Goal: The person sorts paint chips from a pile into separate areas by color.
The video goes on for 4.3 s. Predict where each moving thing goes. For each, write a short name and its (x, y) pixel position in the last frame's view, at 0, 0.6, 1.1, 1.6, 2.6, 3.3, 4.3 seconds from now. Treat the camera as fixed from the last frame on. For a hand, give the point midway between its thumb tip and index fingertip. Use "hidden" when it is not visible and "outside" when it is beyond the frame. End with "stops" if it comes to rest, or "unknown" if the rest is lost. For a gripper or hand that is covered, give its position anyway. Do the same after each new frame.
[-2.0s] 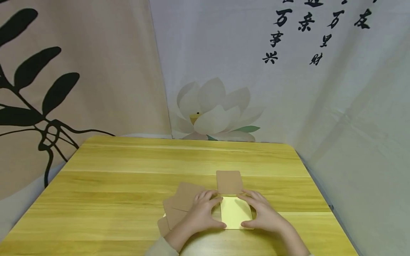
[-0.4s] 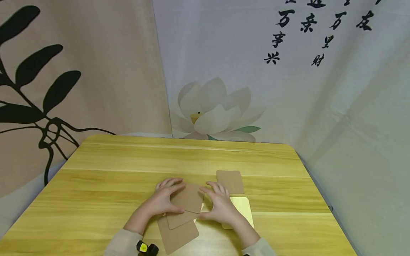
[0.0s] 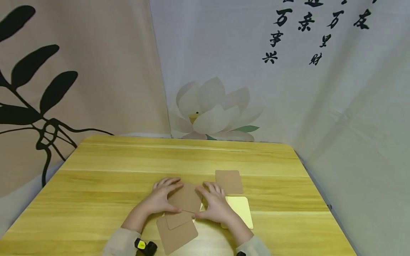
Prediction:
brown paint chip: (186, 197) (186, 197) (187, 197) (198, 196) (223, 186) (229, 180) (229, 182)
left hand: (180, 196) (180, 197) (180, 197) (191, 197) (214, 187) (222, 182) (222, 183)
right hand: (190, 201) (189, 202) (191, 201) (202, 200) (226, 188) (233, 181) (232, 184)

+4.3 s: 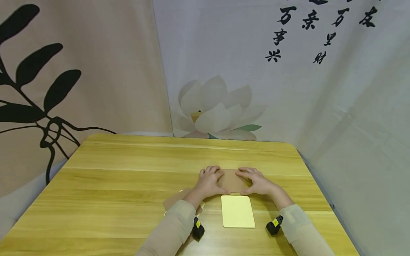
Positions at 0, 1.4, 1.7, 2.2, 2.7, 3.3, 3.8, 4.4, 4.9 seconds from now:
left hand: (224, 182) (213, 179) (206, 181) (192, 188) (182, 197) (176, 209) stops
right hand: (234, 183) (226, 185) (220, 187) (208, 191) (195, 198) (188, 203) (186, 205) stops

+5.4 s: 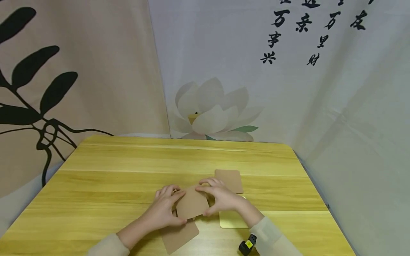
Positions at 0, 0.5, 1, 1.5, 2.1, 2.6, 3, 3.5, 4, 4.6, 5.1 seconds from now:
brown paint chip: (192, 203) (206, 194) (219, 184) (226, 179) stops
left hand: (183, 205) (197, 195) (211, 184) (218, 180) (220, 182) (220, 182) (218, 179) (216, 177) (207, 178) (191, 190) (178, 207)
right hand: (195, 200) (209, 193) (222, 184) (228, 179) (229, 181) (230, 182) (232, 181) (230, 181) (222, 186) (208, 196) (197, 206)

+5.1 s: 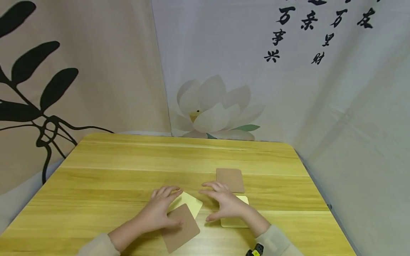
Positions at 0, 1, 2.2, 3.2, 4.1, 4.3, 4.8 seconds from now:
brown paint chip: (178, 228) (179, 227) (179, 226) (183, 220) (203, 198) (209, 193) (220, 184)
left hand: (180, 205) (171, 228) (169, 230) (174, 222) (194, 199) (199, 194) (210, 184)
right hand: (199, 205) (187, 218) unknown

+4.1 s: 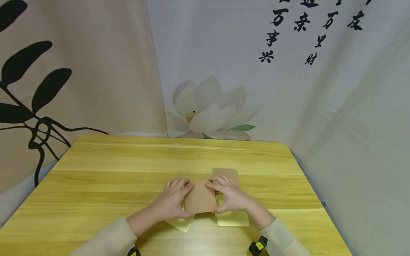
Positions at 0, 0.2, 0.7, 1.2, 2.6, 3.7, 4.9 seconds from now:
brown paint chip: (200, 198) (206, 193) (217, 183) (224, 179) stops
left hand: (191, 199) (196, 194) (207, 184) (215, 178) (214, 178) (186, 193) (170, 208)
right hand: (205, 197) (210, 192) (220, 184) (227, 179) (230, 179) (209, 189) (185, 211)

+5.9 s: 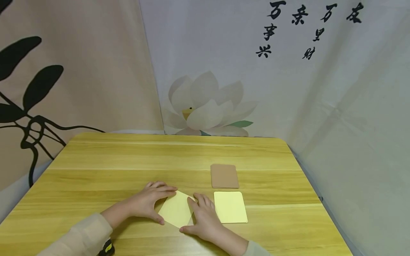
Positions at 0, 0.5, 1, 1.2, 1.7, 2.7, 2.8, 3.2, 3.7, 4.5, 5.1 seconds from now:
yellow paint chip: (177, 210) (177, 209) (177, 209) (177, 209) (177, 209) (188, 207) (190, 207) (200, 201) (217, 202) (229, 204) (230, 206)
left hand: (167, 207) (167, 207) (168, 207) (168, 207) (168, 207) (179, 206) (181, 206) (190, 201) (208, 203) (219, 205) (219, 208)
right hand: (181, 213) (180, 212) (180, 212) (180, 212) (179, 212) (191, 208) (194, 208) (204, 202) (222, 203) (233, 204) (232, 206)

